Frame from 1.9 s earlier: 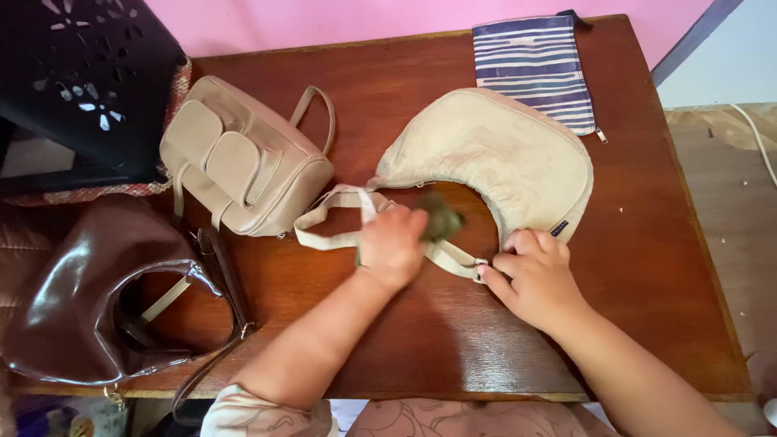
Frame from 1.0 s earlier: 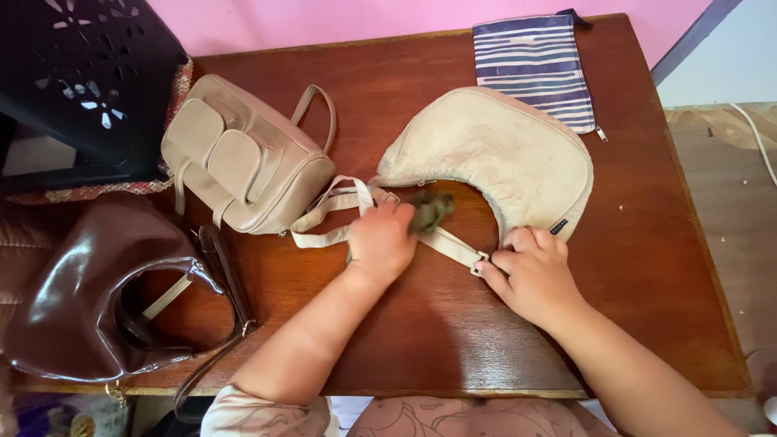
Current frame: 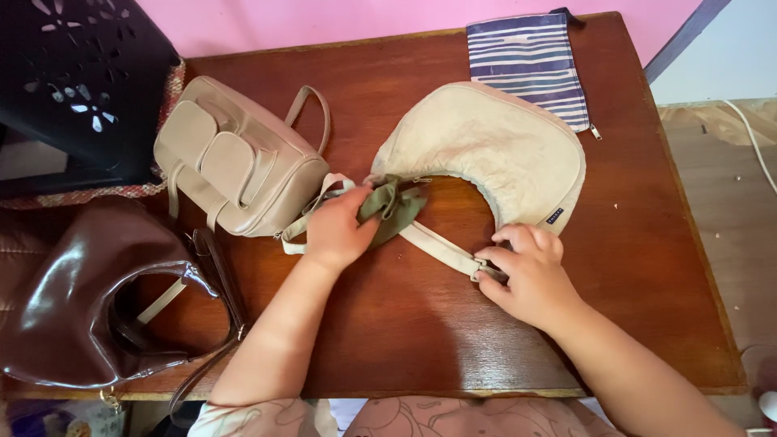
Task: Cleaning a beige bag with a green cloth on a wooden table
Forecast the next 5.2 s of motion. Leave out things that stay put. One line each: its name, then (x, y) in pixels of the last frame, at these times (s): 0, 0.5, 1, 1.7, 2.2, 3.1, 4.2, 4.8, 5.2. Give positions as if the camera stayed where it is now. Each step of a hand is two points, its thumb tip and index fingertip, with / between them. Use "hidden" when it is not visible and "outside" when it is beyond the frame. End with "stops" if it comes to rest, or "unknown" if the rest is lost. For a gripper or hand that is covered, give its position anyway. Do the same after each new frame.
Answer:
green cloth: (391, 206) (391, 276) (416, 313) (421, 322) (463, 290) (442, 300) (419, 277) (345, 201) (363, 217)
beige fabric crescent shoulder bag: (488, 143) (490, 129) (489, 129) (489, 127) (492, 125) (497, 113) (499, 111) (478, 113) (476, 111)
left hand: (374, 215)/(372, 190) (373, 275)/(378, 260) (400, 313)/(404, 298) (407, 320)/(410, 311) (438, 309)/(445, 293) (415, 317)/(420, 304) (409, 268)/(406, 260) (334, 184)/(331, 182) (350, 200)/(348, 191)
right hand: (481, 279)/(481, 260) (503, 268)/(498, 263) (489, 272)/(483, 266) (489, 276)/(482, 269) (502, 275)/(489, 265) (486, 277)/(476, 263) (501, 266)/(480, 239) (516, 265)/(498, 266) (508, 268)/(505, 241)

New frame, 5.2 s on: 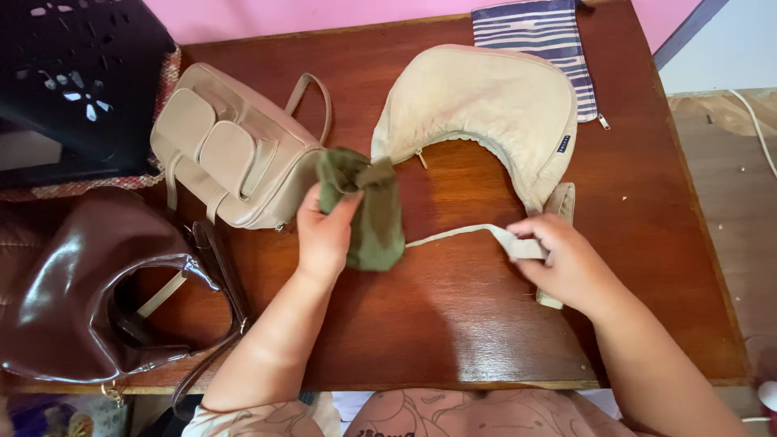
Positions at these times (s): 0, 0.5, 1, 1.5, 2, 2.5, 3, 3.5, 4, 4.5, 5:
green cloth: (368, 209) (398, 262) (400, 286) (484, 258) (387, 234) (452, 242) (384, 218) (397, 228) (450, 241) (417, 222) (383, 214)
left hand: (355, 192)/(353, 182) (409, 242)/(410, 234) (404, 278)/(402, 261) (461, 278)/(467, 258) (368, 230)/(366, 222) (431, 266)/(433, 249) (362, 229)/(361, 223) (376, 236)/(378, 233) (431, 263)/(431, 252) (400, 235)/(401, 221) (372, 227)/(366, 217)
right hand: (516, 261)/(513, 234) (520, 278)/(489, 270) (512, 271)/(515, 271) (492, 288)/(491, 281) (546, 231)/(545, 229) (489, 267)/(483, 262) (508, 260)/(503, 252) (506, 263)/(502, 253) (483, 282)/(467, 266) (483, 280)/(469, 266) (482, 282)/(470, 272)

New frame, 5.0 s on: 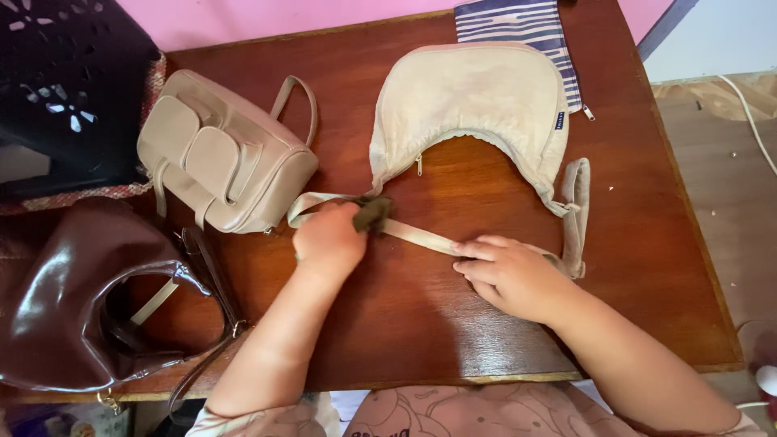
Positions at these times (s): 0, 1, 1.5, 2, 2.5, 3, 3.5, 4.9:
green cloth: (371, 215) (369, 205) (419, 222) (373, 200) (409, 223) (439, 243) (377, 221) (399, 240)
left hand: (361, 228)/(355, 218) (360, 221)/(353, 216) (406, 239)/(401, 231) (368, 212)/(360, 208) (403, 239)/(396, 234) (426, 250)/(424, 245) (365, 239)/(361, 229) (391, 255)/(385, 244)
right hand: (471, 279)/(459, 269) (477, 296)/(461, 286) (474, 303)/(463, 297) (481, 271)/(459, 252) (475, 298)/(465, 287) (467, 288)/(448, 270) (504, 255)/(497, 237) (507, 262)/(504, 253)

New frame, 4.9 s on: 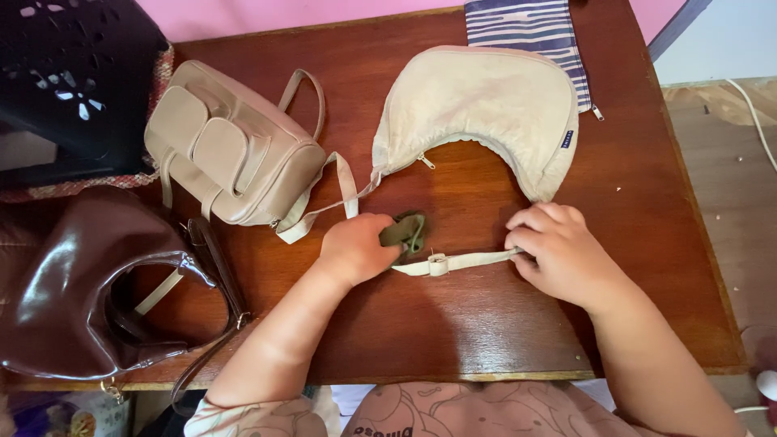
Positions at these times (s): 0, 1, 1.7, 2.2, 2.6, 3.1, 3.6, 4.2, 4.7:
green cloth: (406, 233) (406, 256) (398, 252) (412, 277) (438, 288) (425, 235) (453, 233) (478, 215) (418, 182)
beige fabric crescent shoulder bag: (483, 101) (483, 102) (485, 100) (471, 109) (473, 168) (418, 168) (403, 159) (482, 147) (526, 191)
left hand: (398, 248)/(391, 237) (392, 264)/(389, 260) (381, 262)/(380, 251) (397, 284)/(398, 268) (424, 295)/(428, 278) (412, 254)/(415, 231) (440, 248)/(442, 222) (455, 229)/(462, 209) (408, 188)/(408, 177)
right hand: (514, 258)/(512, 249) (499, 257)/(494, 253) (506, 254)/(495, 238) (520, 222)/(515, 216) (658, 123)/(635, 115) (561, 193)/(554, 182) (486, 222)/(493, 208) (486, 218)/(471, 211) (487, 236)/(468, 220)

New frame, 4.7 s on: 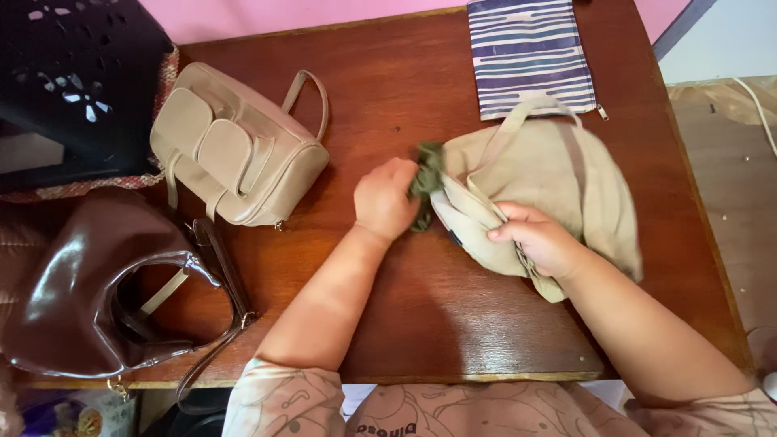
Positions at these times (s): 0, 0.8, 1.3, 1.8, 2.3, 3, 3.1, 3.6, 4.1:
green cloth: (426, 180) (456, 201) (402, 163) (452, 204) (407, 172) (438, 199) (429, 191) (396, 159) (431, 197)
beige fabric crescent shoulder bag: (534, 188) (524, 174) (525, 178) (525, 178) (523, 184) (524, 183) (525, 186) (474, 177) (475, 168)
left hand: (416, 186)/(416, 175) (441, 213)/(440, 201) (401, 176)/(392, 169) (437, 214)/(437, 203) (407, 184)/(400, 179) (431, 208)/(424, 200) (421, 199)/(416, 193) (398, 170)/(388, 161) (431, 211)/(426, 204)
right hand: (495, 234)/(476, 218) (487, 218)/(472, 204) (483, 217)/(468, 207) (489, 217)/(472, 209) (481, 229)/(464, 220) (487, 221)/(467, 216) (488, 223)/(469, 215) (520, 244)/(505, 218) (481, 236)/(477, 217)

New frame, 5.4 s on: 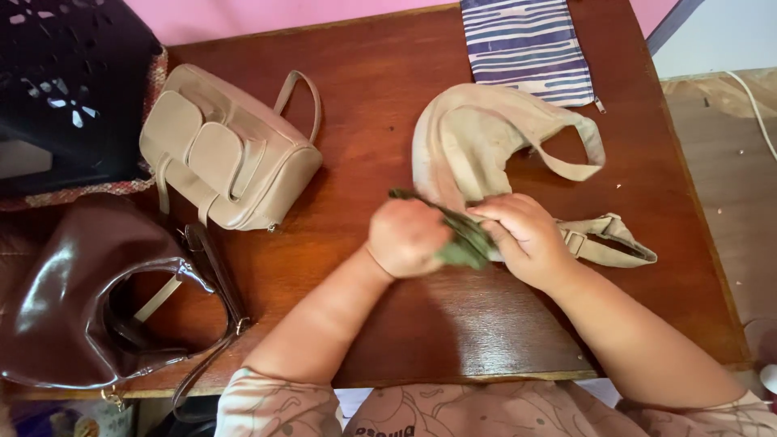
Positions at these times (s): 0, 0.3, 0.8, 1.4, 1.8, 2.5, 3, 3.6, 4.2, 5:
green cloth: (461, 238) (400, 175) (432, 198) (448, 209) (354, 149) (412, 183) (376, 161) (461, 220) (405, 173) (448, 208)
beige fabric crescent shoulder bag: (467, 161) (468, 170) (469, 153) (467, 157) (465, 164) (468, 163) (478, 178) (494, 168) (509, 172) (512, 173)
left hand: (445, 245)/(437, 241) (400, 185)/(394, 171) (431, 212)/(426, 202) (434, 212)/(428, 208) (367, 159)/(356, 155) (409, 192)/(405, 182) (377, 174)/(369, 171) (447, 227)/(444, 217) (396, 180)/(387, 174) (441, 218)/(433, 210)
right hand: (486, 224)/(472, 211) (483, 233)/(476, 223) (492, 234)/(484, 201) (495, 221)/(478, 202) (497, 225)/(477, 205) (497, 222)/(479, 203) (523, 226)/(508, 204) (505, 215)/(484, 198) (504, 223)/(502, 202) (485, 220)/(478, 205)

